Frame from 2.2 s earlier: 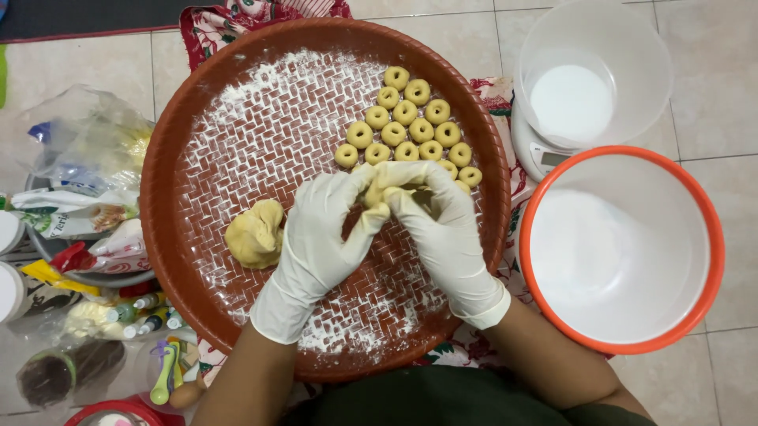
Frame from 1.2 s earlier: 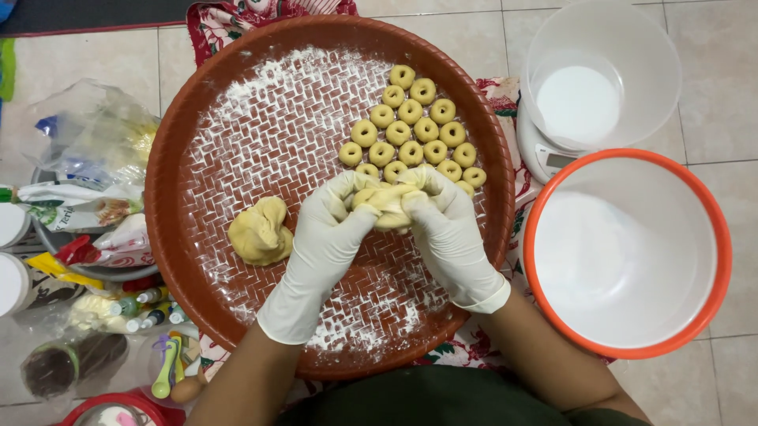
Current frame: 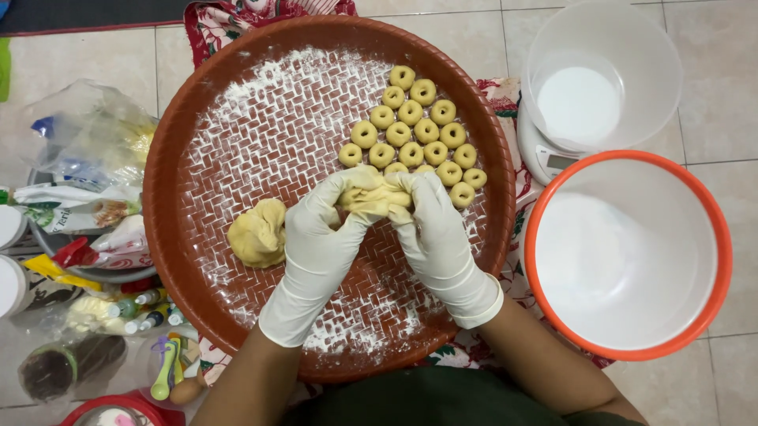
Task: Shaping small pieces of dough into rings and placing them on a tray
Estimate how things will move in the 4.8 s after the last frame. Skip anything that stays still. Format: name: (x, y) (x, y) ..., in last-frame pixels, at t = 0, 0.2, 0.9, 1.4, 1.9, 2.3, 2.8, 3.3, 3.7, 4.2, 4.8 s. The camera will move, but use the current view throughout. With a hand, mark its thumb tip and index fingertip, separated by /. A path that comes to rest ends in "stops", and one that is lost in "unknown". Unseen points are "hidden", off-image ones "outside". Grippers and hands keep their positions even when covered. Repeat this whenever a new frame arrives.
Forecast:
yellow dough piece for a ring: (377, 199) (378, 202) (373, 206) (381, 215) (405, 229) (407, 208) (404, 202) (395, 189) (420, 201) (403, 191) (404, 186)
left hand: (387, 197)/(370, 179) (387, 197)/(378, 191) (386, 207)/(370, 199) (381, 203)/(371, 203) (382, 214)/(393, 223) (300, 175)/(312, 173) (326, 186)/(341, 170) (336, 188)/(353, 179) (338, 184)/(359, 180) (345, 183)/(365, 177) (356, 187)/(370, 189)
right hand: (392, 200)/(392, 181) (395, 197)/(392, 201) (392, 200)/(382, 196) (386, 220)/(391, 214) (397, 224)/(416, 242) (399, 196)/(387, 198) (393, 197)/(385, 177) (414, 182)/(390, 156) (411, 186)/(403, 194) (398, 185)/(388, 163) (410, 181)/(397, 149)

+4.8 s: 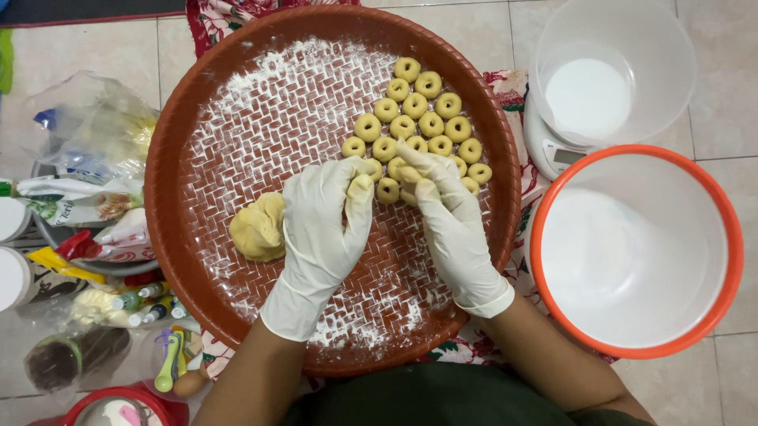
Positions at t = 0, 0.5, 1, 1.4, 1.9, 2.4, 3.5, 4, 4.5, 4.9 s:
yellow dough piece for a ring: (409, 179) (387, 185) (393, 192) (386, 188) (387, 205) (399, 205) (386, 219) (399, 192) (412, 193) (398, 185)
left hand: (360, 178)/(374, 181) (369, 188)/(379, 189) (390, 201)/(385, 188) (394, 192)/(386, 164) (396, 200)/(391, 185) (406, 210)/(404, 215) (325, 186)/(325, 190) (245, 154)/(224, 159) (355, 171)/(348, 157) (409, 193)/(392, 173)
right hand: (415, 174)/(403, 140) (390, 191)/(396, 165) (397, 190)/(399, 171) (394, 194)/(396, 162) (400, 205)/(417, 187) (408, 196)/(434, 197) (391, 202)/(425, 193) (388, 190)/(398, 176) (400, 181)/(407, 145) (401, 190)/(410, 175)

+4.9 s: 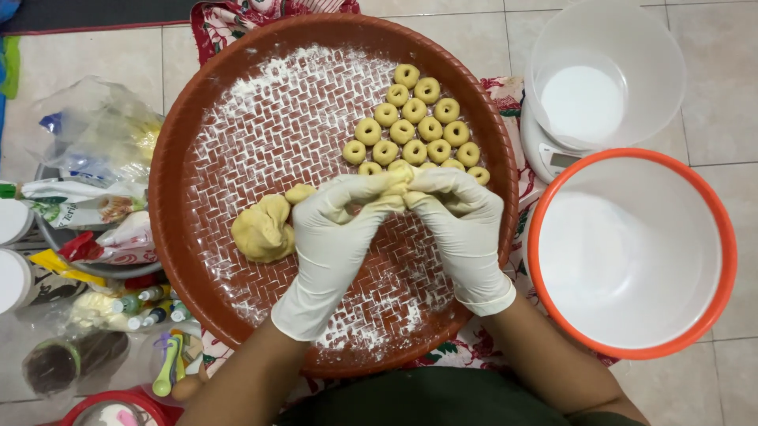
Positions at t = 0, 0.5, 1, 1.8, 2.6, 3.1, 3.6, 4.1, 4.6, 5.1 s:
left hand: (410, 192)/(393, 173) (396, 187)/(380, 172) (408, 192)/(400, 189) (405, 185)/(398, 175) (410, 186)/(404, 180) (394, 181)/(397, 193) (392, 187)/(393, 191) (400, 187)/(392, 168) (400, 188)/(391, 179) (390, 189)/(384, 176)
right hand: (402, 190)/(411, 176) (385, 190)/(409, 156) (409, 177)/(422, 167) (407, 182)/(434, 166) (411, 190)/(445, 169) (401, 196)/(432, 166) (401, 196)/(436, 167) (414, 190)/(455, 166) (402, 200)/(449, 164) (386, 209)/(439, 168)

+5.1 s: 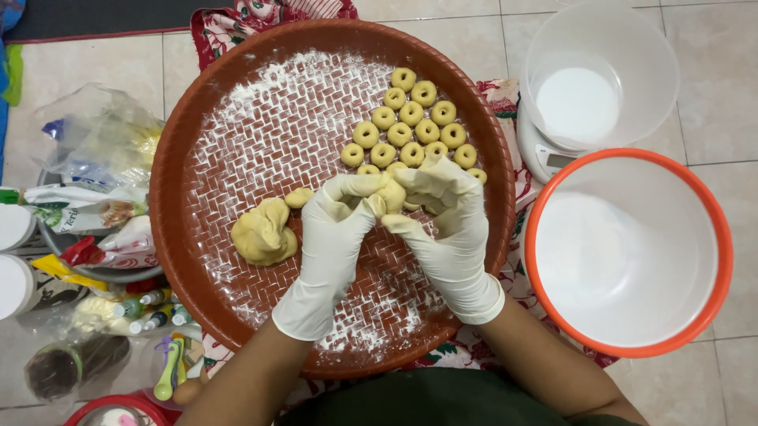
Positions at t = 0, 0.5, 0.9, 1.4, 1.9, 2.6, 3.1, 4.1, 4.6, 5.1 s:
yellow dough piece for a ring: (391, 195) (391, 202) (398, 202) (399, 197) (395, 194) (387, 207) (394, 210) (411, 210) (393, 196) (395, 195)
left hand: (386, 191)/(379, 179) (384, 187)/(378, 175) (400, 192)/(393, 178) (385, 186)/(387, 183) (383, 183)/(378, 175) (382, 181)/(388, 181) (386, 183)/(391, 179) (393, 191)/(392, 174) (388, 191)/(379, 173) (394, 191)/(392, 168)
right hand: (381, 211)/(432, 170) (380, 219)/(423, 177) (388, 213)/(430, 178) (392, 206)/(430, 182) (386, 208)/(436, 176) (375, 223)/(404, 192) (375, 217)/(410, 183) (392, 200)/(424, 185) (388, 207)/(429, 176) (394, 207)/(442, 180)

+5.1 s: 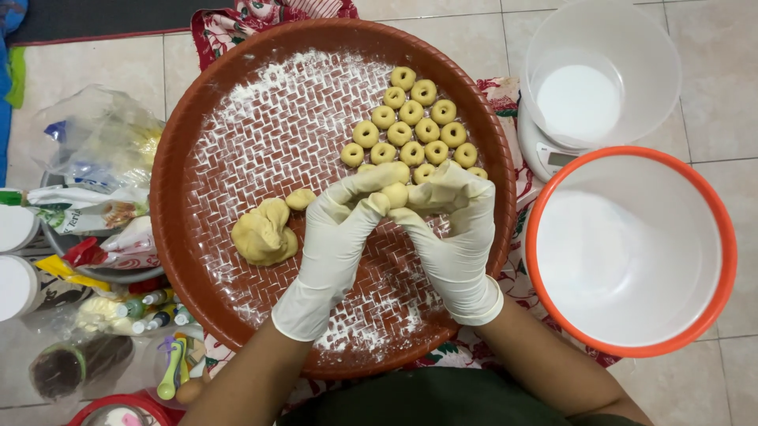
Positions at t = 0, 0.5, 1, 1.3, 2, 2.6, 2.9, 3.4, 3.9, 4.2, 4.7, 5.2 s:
left hand: (393, 191)/(391, 168) (379, 192)/(382, 181) (392, 195)/(389, 180) (388, 189)/(391, 191) (382, 189)/(388, 176) (380, 183)/(380, 180) (387, 181)/(392, 183) (384, 191)/(379, 192) (383, 185)/(386, 182) (393, 191)/(392, 185) (381, 183)/(390, 184) (398, 189)/(392, 180)
right hand: (393, 208)/(442, 180) (374, 225)/(404, 193) (391, 214)/(428, 186) (381, 221)/(419, 190) (382, 216)/(429, 180) (384, 212)/(407, 186) (391, 204)/(421, 186) (393, 205)/(428, 181) (408, 204)/(445, 184) (398, 206)/(439, 181) (404, 205)/(440, 183) (389, 210)/(432, 174)

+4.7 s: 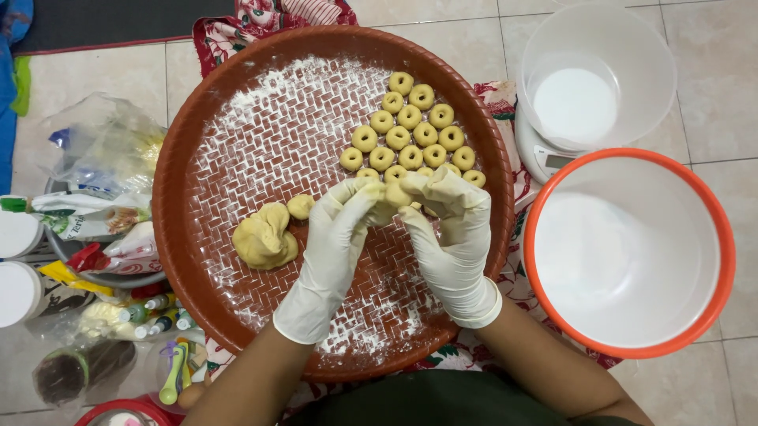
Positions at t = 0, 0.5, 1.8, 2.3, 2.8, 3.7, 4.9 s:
yellow dough piece for a ring: (398, 194) (391, 194) (377, 203) (389, 199) (391, 200) (384, 203) (401, 198)
left hand: (380, 185)/(388, 186) (396, 191)/(390, 182) (386, 203)/(391, 201) (399, 202)/(403, 201) (399, 204)/(401, 205) (388, 193)/(390, 211) (389, 194)/(411, 199)
right hand: (402, 206)/(437, 184) (387, 212)/(429, 176) (378, 215)/(412, 180) (399, 198)/(429, 167) (401, 197)/(431, 161) (419, 191)/(434, 162) (391, 212)/(424, 163)

